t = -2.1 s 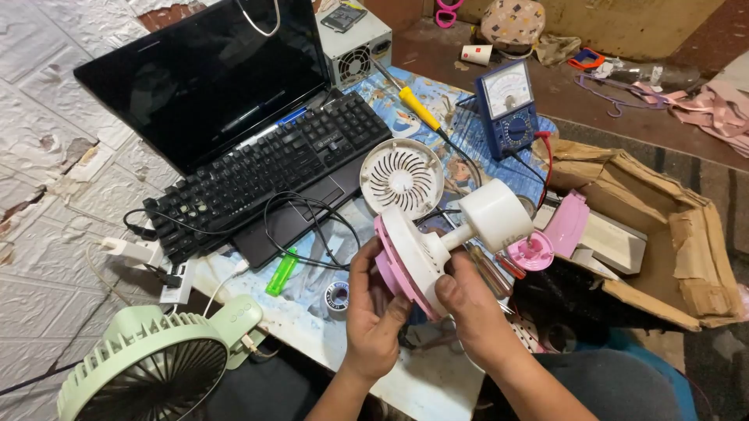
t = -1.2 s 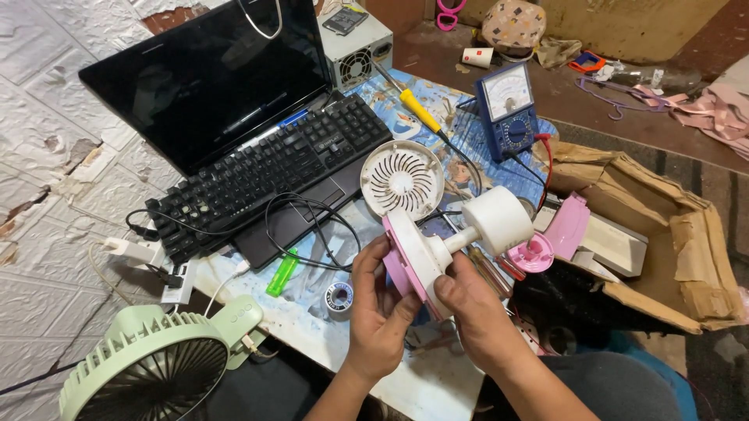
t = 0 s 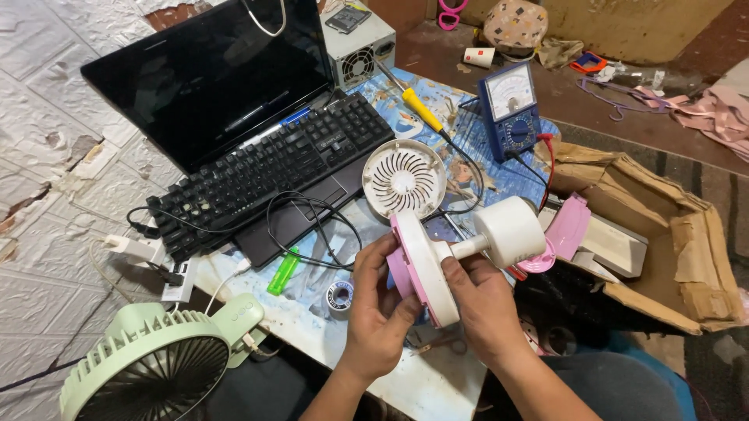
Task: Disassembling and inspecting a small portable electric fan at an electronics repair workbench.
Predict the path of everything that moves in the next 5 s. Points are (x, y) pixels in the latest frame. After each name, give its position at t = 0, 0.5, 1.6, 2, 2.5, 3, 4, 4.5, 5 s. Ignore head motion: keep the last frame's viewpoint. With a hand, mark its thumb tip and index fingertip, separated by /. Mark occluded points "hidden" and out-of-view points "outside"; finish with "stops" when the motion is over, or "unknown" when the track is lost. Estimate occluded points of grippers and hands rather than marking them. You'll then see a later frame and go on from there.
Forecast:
white and pink fan body: (448, 255) (428, 237) (434, 248) (431, 251) (430, 259) (428, 257) (414, 258) (415, 256) (417, 252)
left hand: (414, 295)/(393, 240) (394, 271)/(372, 231) (369, 227)/(384, 211) (375, 231)/(387, 224) (386, 240)/(401, 225) (385, 248)/(399, 228) (384, 238)/(368, 213) stops
right hand: (448, 260)/(439, 254) (458, 274)/(436, 253) (472, 281)/(457, 258) (490, 252)/(464, 229) (488, 255)/(466, 230) (493, 263)/(468, 229) (471, 295)/(453, 233) (460, 294)/(451, 230) (447, 293)/(457, 219)

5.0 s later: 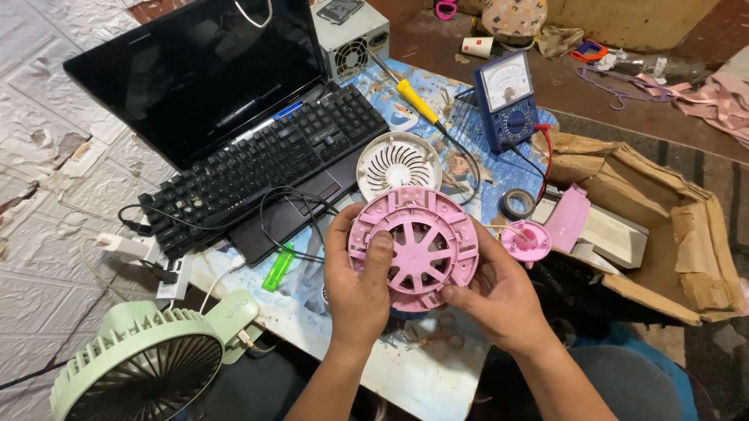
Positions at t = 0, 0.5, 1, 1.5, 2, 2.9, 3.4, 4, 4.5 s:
white and pink fan body: (413, 248) (423, 224) (405, 239) (402, 249) (402, 260) (380, 236) (368, 201) (373, 217) (351, 213)
left hand: (382, 237)/(363, 210) (368, 242)/(352, 205) (366, 261)/(351, 218) (360, 268)/(349, 224) (355, 272)/(356, 222) (341, 253)/(344, 213) (328, 223)/(330, 191) (334, 240)/(334, 205) (318, 237)/(322, 204)
right hand: (444, 289)/(454, 213) (441, 285)/(460, 232) (426, 300)/(416, 285) (438, 300)/(460, 249) (450, 285)/(460, 246) (480, 279)/(478, 263) (481, 262)/(477, 250) (476, 248)/(465, 233) (491, 268)/(488, 240)

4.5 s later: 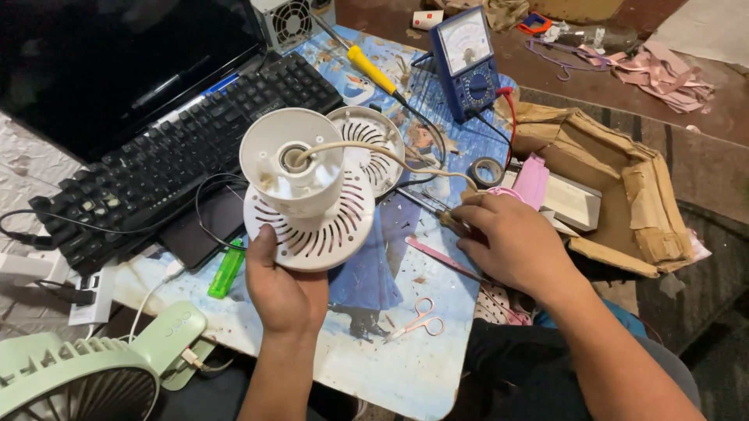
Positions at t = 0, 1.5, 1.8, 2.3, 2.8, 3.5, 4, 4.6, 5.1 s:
white and pink fan body: (304, 196) (263, 138) (270, 125) (270, 139) (256, 130) (245, 128) (234, 121) (264, 132) (266, 133)
round white grille cover: (372, 150) (372, 150) (372, 150) (372, 150) (372, 150) (328, 158) (355, 224) (373, 250) (390, 222)
brown-handled screwdriver: (448, 219) (411, 174) (407, 175) (400, 177) stops
left hand: (266, 228)/(269, 188) (222, 182)/(230, 149) (218, 163)/(228, 132) (225, 175)/(236, 149) (196, 164)/(211, 137) (187, 153)/(200, 130) (176, 152)/(191, 123) (209, 163)/(222, 138) (211, 164)/(224, 137)
right hand: (463, 244)/(457, 214) (418, 173)/(415, 162) (387, 175)/(372, 158) (426, 227)/(419, 217) (383, 204)/(371, 197) (375, 183)/(362, 177) (414, 249)/(407, 238) (445, 286)/(430, 271) (448, 240)/(436, 235)

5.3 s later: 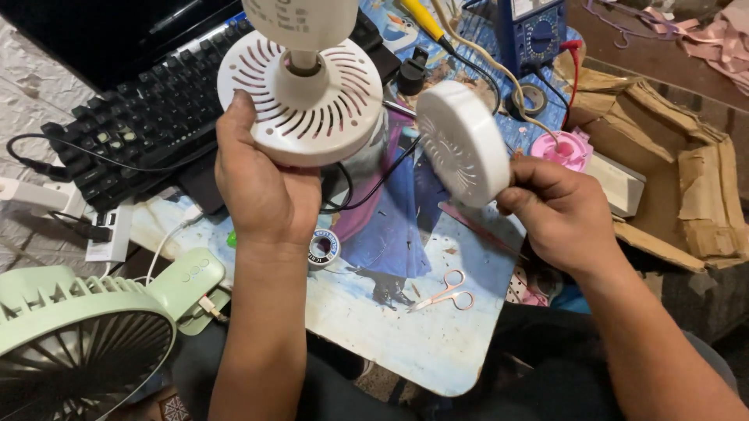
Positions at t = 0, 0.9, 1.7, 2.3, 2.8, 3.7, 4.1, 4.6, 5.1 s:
white and pink fan body: (302, 68) (374, 131) (381, 137) (365, 131) (391, 140) (427, 159) (387, 129) (369, 136) (401, 159)
left hand: (239, 99)/(255, 71) (319, 168)/(316, 122) (330, 166)/(330, 126) (318, 165)/(319, 128) (336, 169)/(333, 128) (373, 185)/(374, 146) (322, 159)/(340, 123) (310, 165)/(324, 125) (335, 173)/(361, 141)
right hand: (504, 191)/(497, 188) (458, 186)/(452, 161) (452, 179)/(422, 177) (417, 211)/(406, 204) (449, 199)/(439, 186) (431, 223)/(406, 220) (469, 267)/(452, 251) (438, 227)/(435, 208) (471, 160)/(457, 156)

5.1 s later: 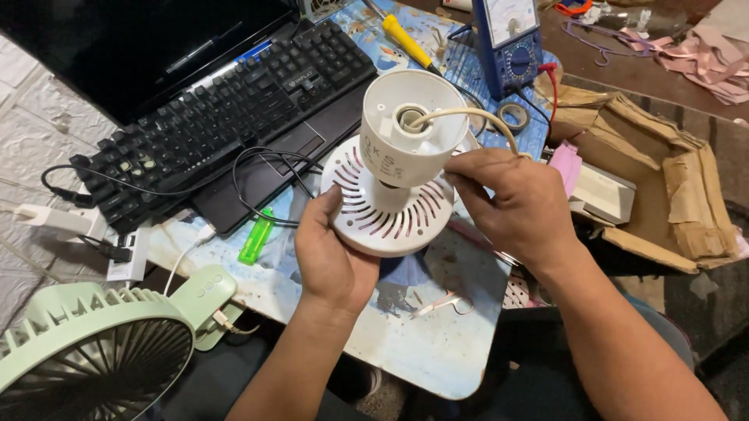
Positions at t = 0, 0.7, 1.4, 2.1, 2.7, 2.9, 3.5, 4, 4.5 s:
white and pink fan body: (394, 175) (395, 177) (345, 160) (328, 146) (366, 159) (368, 155) (346, 147) (308, 141) (284, 133)
left hand: (335, 190)/(357, 161) (335, 190)/(360, 164) (295, 182)/(311, 148) (280, 176)/(297, 144) (317, 143)/(345, 123) (320, 143)/(348, 115) (297, 162)/(317, 125) (258, 161)/(279, 122) (237, 163)/(260, 123)
right hand: (458, 174)/(445, 171) (457, 180)/(445, 174) (616, 128)/(601, 125) (553, 159)/(560, 156) (624, 263)/(603, 266) (595, 288)/(572, 290) (572, 240)/(566, 232) (545, 203)/(539, 206) (495, 174)/(497, 147)

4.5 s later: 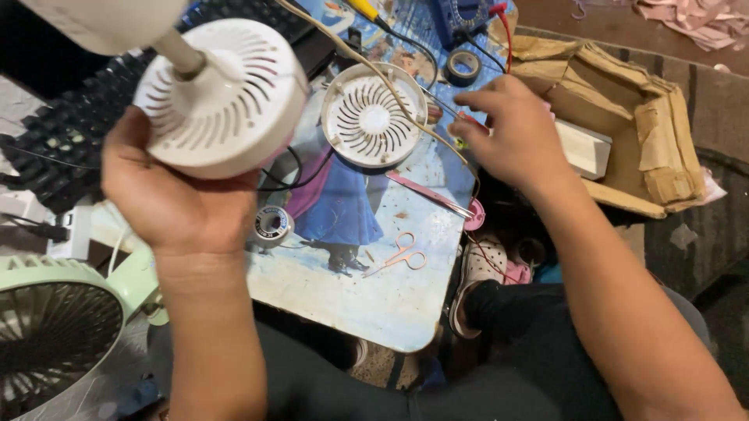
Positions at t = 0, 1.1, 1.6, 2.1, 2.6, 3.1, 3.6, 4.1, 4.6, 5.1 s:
white and pink fan body: (205, 82) (277, 122) (321, 132) (341, 134) (344, 138) (291, 121) (298, 123) (299, 120) (347, 142) (352, 141)
brown-handled screwdriver: hidden (468, 50) (560, 49) hidden (479, 86) (471, 122) (420, 165) (420, 165) (420, 165) hidden
small red-handled screwdriver: (476, 120) (476, 120) (476, 120) (476, 120) (476, 120) (474, 120) (472, 120) (604, 33) (440, 130) (404, 138)
left hand: (152, 114)/(179, 73) (223, 153)/(243, 115) (261, 157)/(279, 122) (280, 158)/(304, 127) (284, 161)/(303, 136) (234, 152)/(250, 115) (243, 150)/(261, 117) (242, 152)/(259, 113) (292, 163)/(313, 131) (295, 162)/(316, 133)
right hand: (453, 125)/(454, 97) (529, 33)/(538, 7) (671, 28)/outside (485, 101)/(505, 23) (635, 44)/(612, 24) (517, 97)/(525, 88) (472, 130)/(490, 105) (588, 20)/(613, 11) (448, 139)/(452, 92) (417, 145)/(400, 110)

